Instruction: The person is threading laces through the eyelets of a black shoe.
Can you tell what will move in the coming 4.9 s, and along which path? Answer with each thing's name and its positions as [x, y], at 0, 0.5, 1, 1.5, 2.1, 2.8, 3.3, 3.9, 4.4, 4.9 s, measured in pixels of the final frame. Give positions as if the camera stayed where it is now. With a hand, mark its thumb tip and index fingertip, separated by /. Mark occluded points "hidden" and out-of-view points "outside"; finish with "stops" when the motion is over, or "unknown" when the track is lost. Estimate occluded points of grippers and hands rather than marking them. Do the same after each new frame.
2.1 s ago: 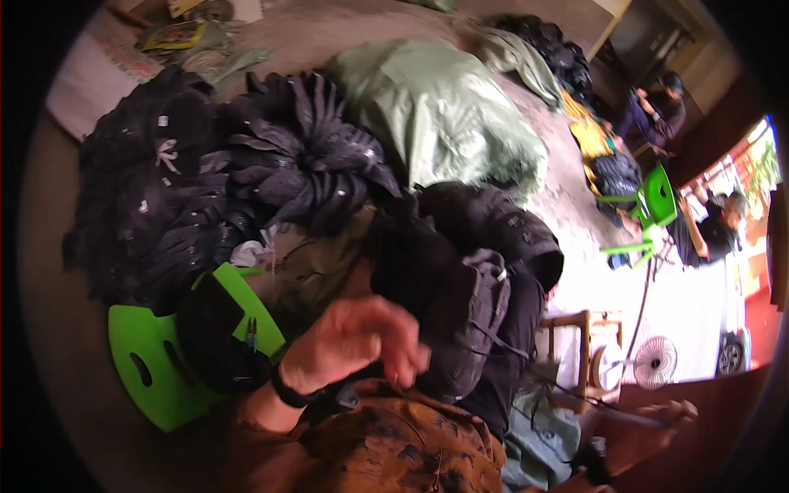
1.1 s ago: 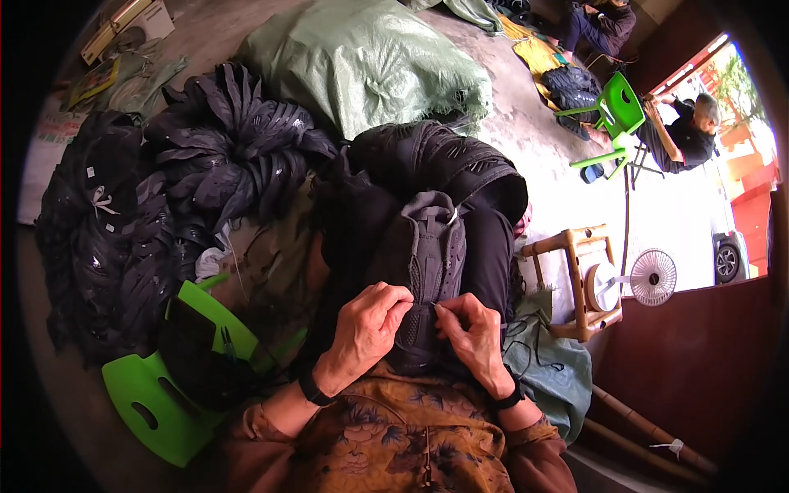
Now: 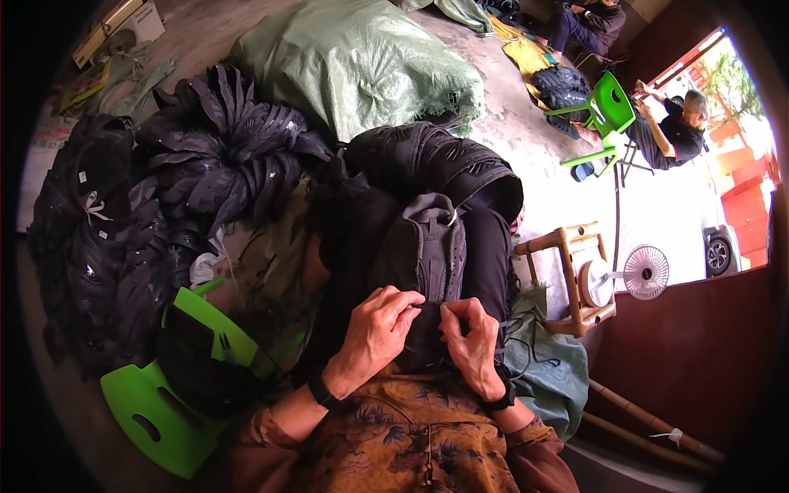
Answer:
black shoelace: [432, 304] [426, 303] [430, 301] [422, 305] [419, 302] [415, 298] [408, 308] [448, 298] [437, 307] [433, 307]
left hand: [414, 310]/[419, 298] [413, 305]/[416, 296] [416, 304]/[420, 297] [413, 305]/[417, 296] [421, 306]/[420, 296] [151, 269]/[154, 257] [49, 301]/[49, 295] [177, 263]/[179, 255] [404, 296]/[404, 288] [400, 300]/[397, 288]
right hand: [442, 310]/[448, 311] [436, 298]/[434, 307] [440, 302]/[445, 309] [427, 302]/[439, 308] [423, 299]/[435, 304] [635, 307]/[629, 301] [697, 366]/[698, 362] [593, 306]/[589, 300] [464, 316]/[462, 307] [467, 315]/[466, 309]

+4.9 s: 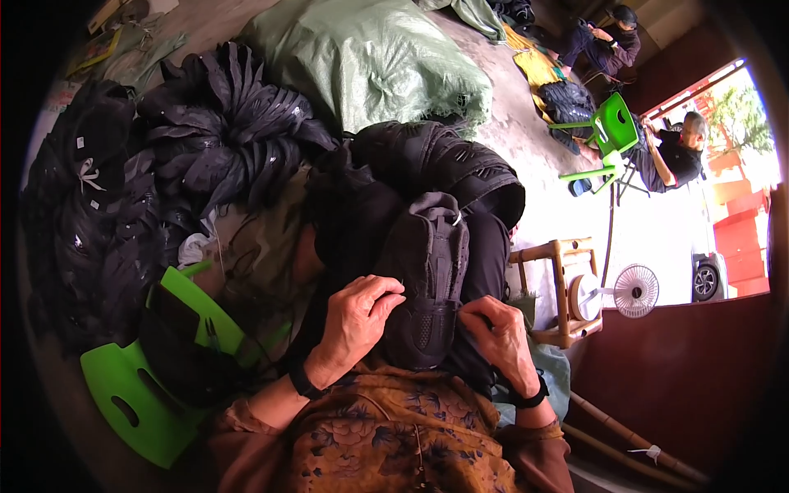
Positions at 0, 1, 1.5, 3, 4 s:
left hand: [399, 297]/[398, 285] [392, 297]/[390, 291] [398, 299]/[402, 298] [404, 308]/[405, 305] [404, 303]/[414, 304]
right hand: [465, 318]/[464, 312] [448, 305]/[453, 302] [452, 305]/[451, 306] [447, 309]/[448, 287] [438, 319]/[454, 308]

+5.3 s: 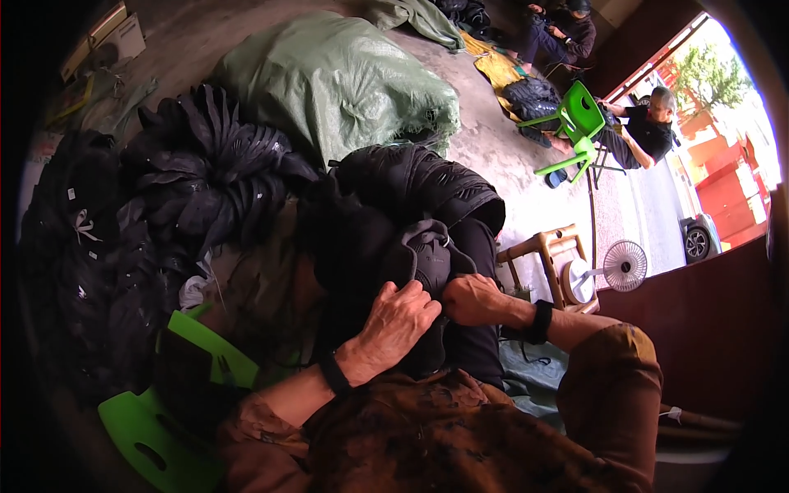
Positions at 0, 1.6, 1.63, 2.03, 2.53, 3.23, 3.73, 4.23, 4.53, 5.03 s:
black shoe upper: [420, 286] [435, 286] [434, 287] [435, 291] [434, 305] [432, 290] [428, 284] [421, 289] stops
black shoelace: [440, 318] [456, 310] [455, 311] [456, 312] [457, 297] [494, 305] [458, 316] [490, 254] [482, 265] [461, 294]
left hand: [424, 312]/[425, 316] [403, 306]/[403, 301] [401, 306]/[400, 302] [423, 288]/[424, 282] [444, 273]/[443, 266] [432, 351]/[442, 290] [436, 351]/[450, 291] [431, 340]/[441, 274] [432, 342]/[436, 276] [410, 323]/[436, 295]
right hand: [450, 305]/[451, 306] [425, 363]/[422, 357] [423, 362]/[419, 355] [410, 361]/[399, 351] [452, 274]/[435, 273] [674, 246]/[675, 234] [477, 310]/[472, 322] [582, 144]/[572, 137] [584, 177]/[570, 169] [515, 267]/[509, 263]

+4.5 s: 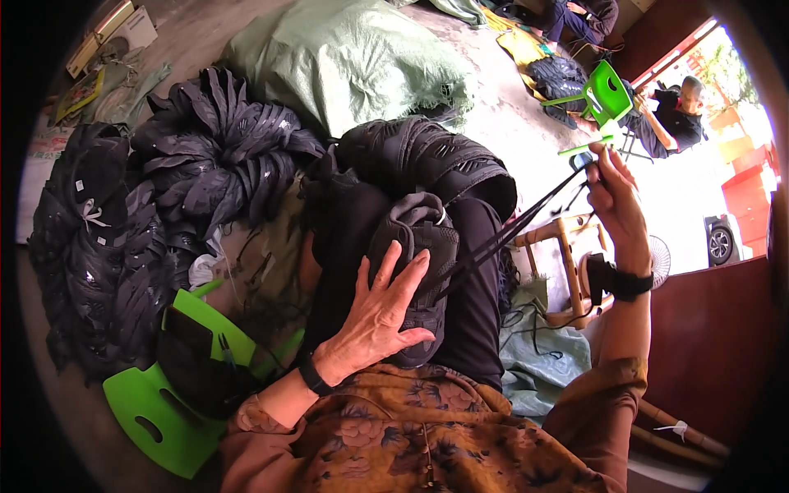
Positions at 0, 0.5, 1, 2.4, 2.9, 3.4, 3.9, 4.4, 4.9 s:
black shoelace: [487, 250] [464, 280] [449, 291] [460, 291] [453, 292] [428, 305] [431, 305] [432, 302] [437, 299]
left hand: [424, 332]/[428, 260] [399, 311]/[427, 281] [408, 335]/[433, 312] [398, 328]/[412, 312] [399, 319]/[408, 309] [378, 313]/[377, 306] [399, 322]/[402, 314] [403, 338]/[412, 339] [413, 336]/[408, 325]
right hand: [606, 156]/[590, 146] [525, 254]/[519, 249] [474, 268]/[464, 267] [441, 317]/[443, 311] [476, 303]/[471, 300] [457, 297]/[456, 285] [458, 294]/[458, 285] [454, 294]/[454, 282] [473, 286]/[467, 287]

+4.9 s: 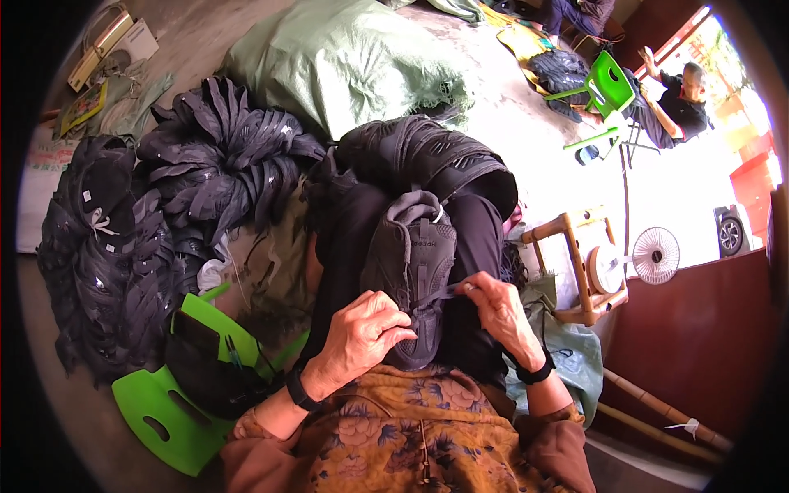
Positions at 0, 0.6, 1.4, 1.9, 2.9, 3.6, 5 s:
black shoelace: [434, 298] [446, 291] [451, 275] [453, 281] [448, 285] [436, 306] [440, 284]
left hand: [410, 335]/[404, 324] [424, 327]/[436, 309] [437, 347]/[443, 283] [425, 345]/[408, 271] [414, 327]/[408, 287] [422, 333]/[405, 279] [423, 271]/[423, 261]
right hand: [470, 284]/[465, 286] [474, 261]/[459, 267] [461, 247]/[450, 256] [522, 231]/[516, 230] [477, 263]/[479, 258] [446, 299]/[445, 284] unknown

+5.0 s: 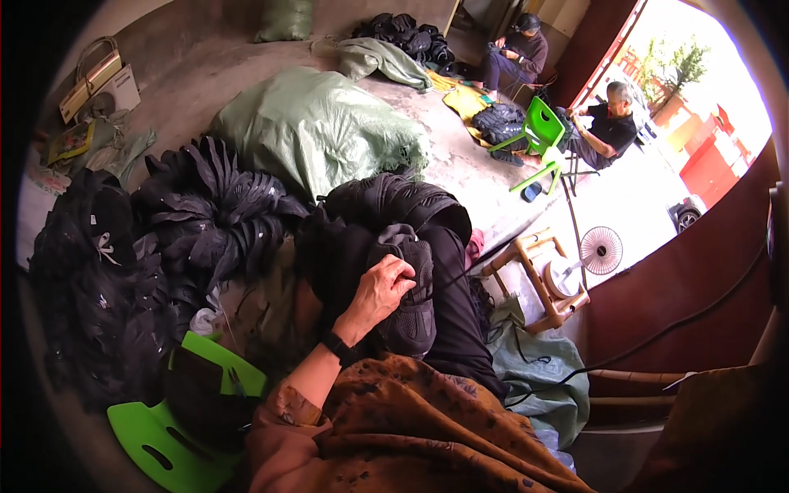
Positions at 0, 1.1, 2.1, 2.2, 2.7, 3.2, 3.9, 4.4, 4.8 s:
black shoe upper: [404, 292] [394, 298] [391, 303] [391, 302] [397, 301] stops
black shoelace: [422, 299] [401, 296] [404, 309] [404, 307] [403, 305] [407, 308] [416, 311] stops
left hand: [409, 281]/[409, 273] [177, 240]/[181, 237] [112, 257]/[117, 254] [145, 258]/[150, 254] [374, 295]/[373, 292] [389, 298]/[385, 296] [390, 303]/[391, 299] [388, 305]/[388, 300] [395, 320]/[391, 304]

